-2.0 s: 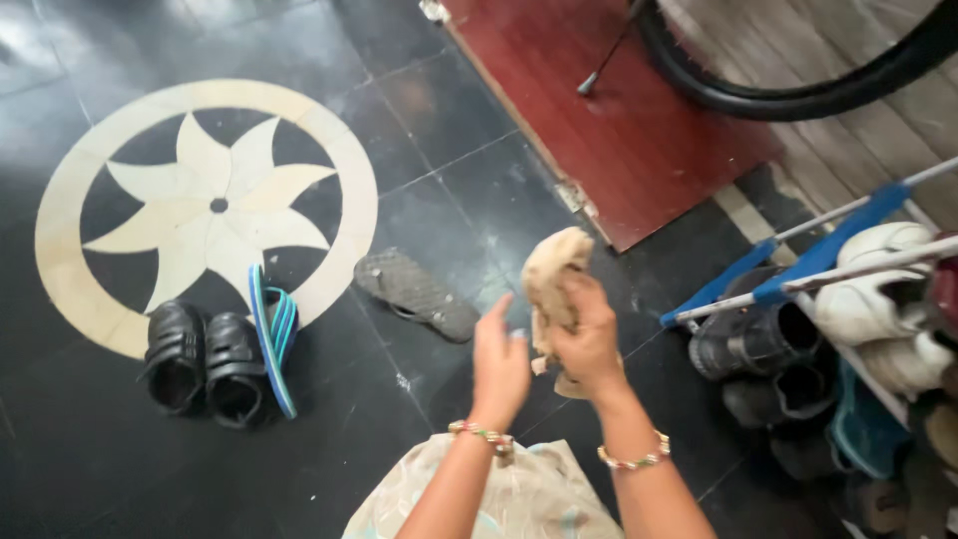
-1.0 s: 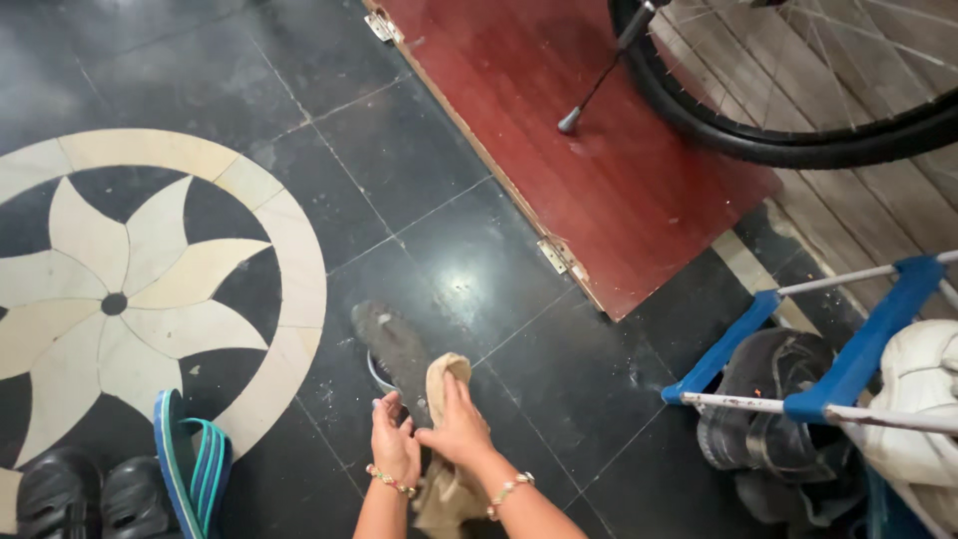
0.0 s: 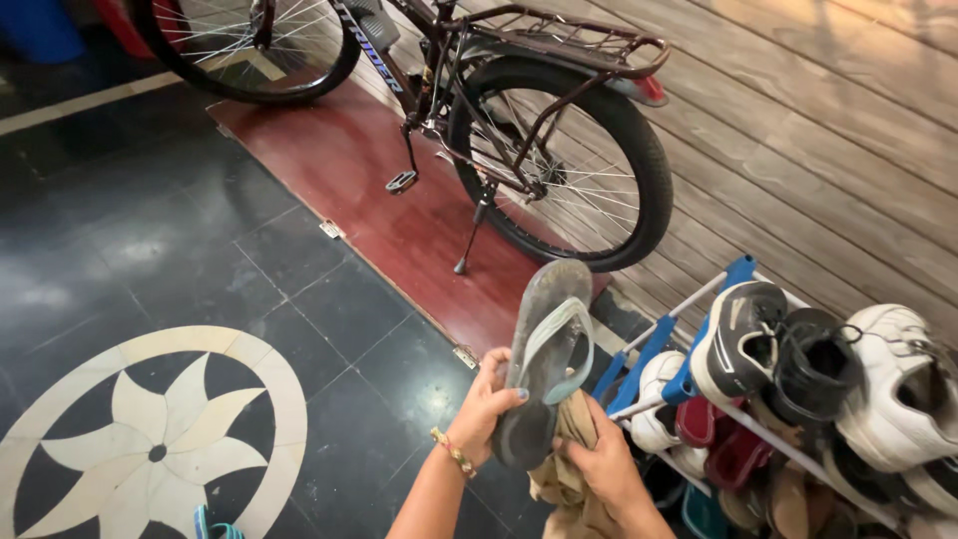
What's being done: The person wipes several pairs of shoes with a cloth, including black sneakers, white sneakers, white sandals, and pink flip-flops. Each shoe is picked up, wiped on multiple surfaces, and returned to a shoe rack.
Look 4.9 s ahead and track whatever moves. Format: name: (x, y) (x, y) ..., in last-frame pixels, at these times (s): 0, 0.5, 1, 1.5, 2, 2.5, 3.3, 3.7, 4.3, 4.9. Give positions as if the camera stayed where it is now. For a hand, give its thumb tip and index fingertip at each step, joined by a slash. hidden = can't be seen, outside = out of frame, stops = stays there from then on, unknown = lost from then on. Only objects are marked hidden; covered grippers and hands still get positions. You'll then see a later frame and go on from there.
grey flip-flop: (545, 362) (537, 369) (524, 362) (541, 369) (469, 303) (497, 369) (468, 353) (482, 366) (472, 405) (456, 397)
beige cloth: (572, 472) (587, 385) (557, 475) (574, 499) (495, 442) (624, 322) (491, 409) (536, 491) (586, 462) (510, 332)
left hand: (521, 396)/(519, 357) (511, 375)/(515, 319) (521, 375)/(504, 328) (507, 367)/(513, 327) (421, 322)/(461, 292) (461, 363)/(479, 323) (429, 363)/(457, 329) (469, 377)/(464, 331) (417, 360)/(487, 357) (403, 371)/(472, 359)
right hand: (559, 443)/(565, 395) (587, 444)/(595, 383) (524, 367)/(546, 307) (547, 364)/(564, 319) (499, 466)/(479, 421) (593, 347)/(596, 299) (505, 452)/(468, 414) (502, 381)/(499, 325) (567, 395)/(543, 347) (531, 364)/(506, 329)

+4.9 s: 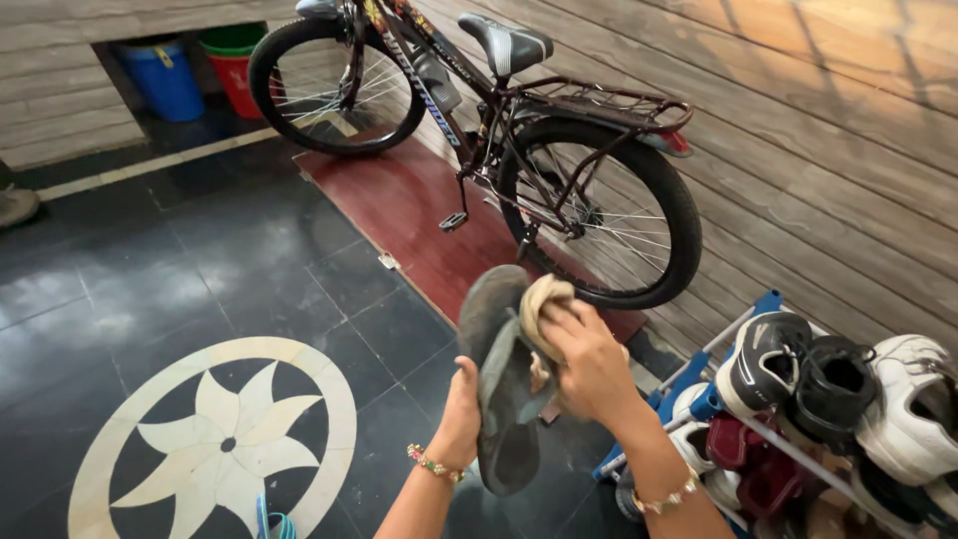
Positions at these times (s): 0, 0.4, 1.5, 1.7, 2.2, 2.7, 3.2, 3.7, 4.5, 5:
grey flip-flop: (501, 380) (506, 348) (545, 342) (531, 344) (525, 348) (498, 364) (524, 367) (529, 387) (530, 393) (540, 373)
beige cloth: (548, 329) (530, 408) (568, 509) (541, 500) (544, 503) (572, 501) (594, 405) (637, 441) (611, 418) (574, 496)
left hand: (459, 356)/(514, 356) (460, 343)/(535, 343) (532, 356)/(551, 346) (510, 354)/(545, 348) (491, 340)/(543, 339) (446, 331)/(512, 329) (487, 345)/(537, 341) (487, 356)/(541, 355) (485, 362)/(541, 365) (506, 348)/(544, 338)
right hand: (565, 358)/(545, 326) (528, 419)/(509, 374) (556, 394)/(575, 339) (550, 411)/(558, 357) (544, 424)/(525, 373) (599, 469)/(568, 448) (612, 400)/(587, 358) (639, 362)/(615, 328) (635, 353)/(612, 312) (553, 395)/(544, 346)

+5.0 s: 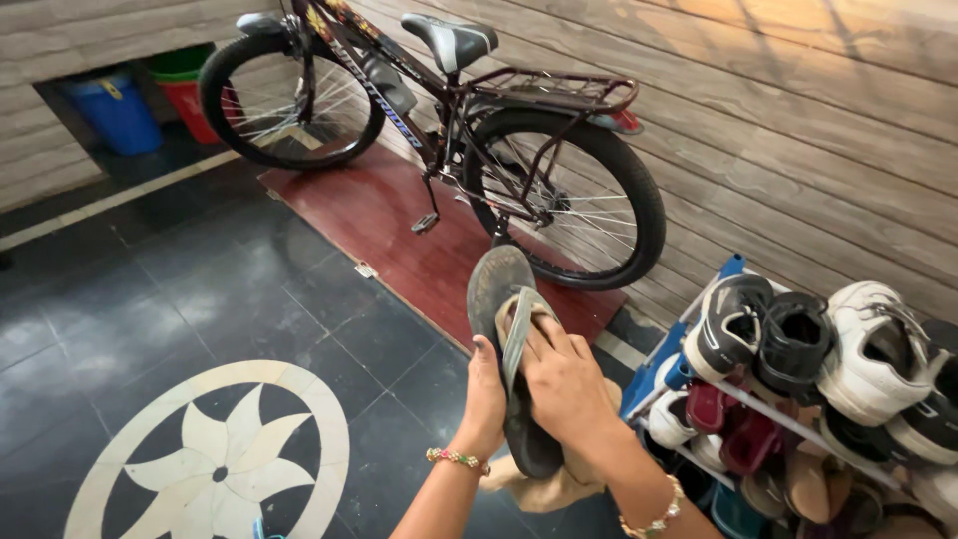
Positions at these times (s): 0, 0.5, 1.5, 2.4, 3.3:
grey flip-flop: (512, 356) (498, 339) (551, 328) (724, 364) (702, 481)
beige cloth: (554, 472) (592, 417) (599, 497) (722, 511) outside
left hand: (474, 335)/(515, 322) (446, 328)/(506, 318) (508, 298)/(559, 299) (707, 415)/(683, 371) outside/(659, 493)
right hand: (525, 376)/(511, 329) (505, 369)/(493, 329) (600, 449)/(606, 378) (731, 476)/(764, 429) outside

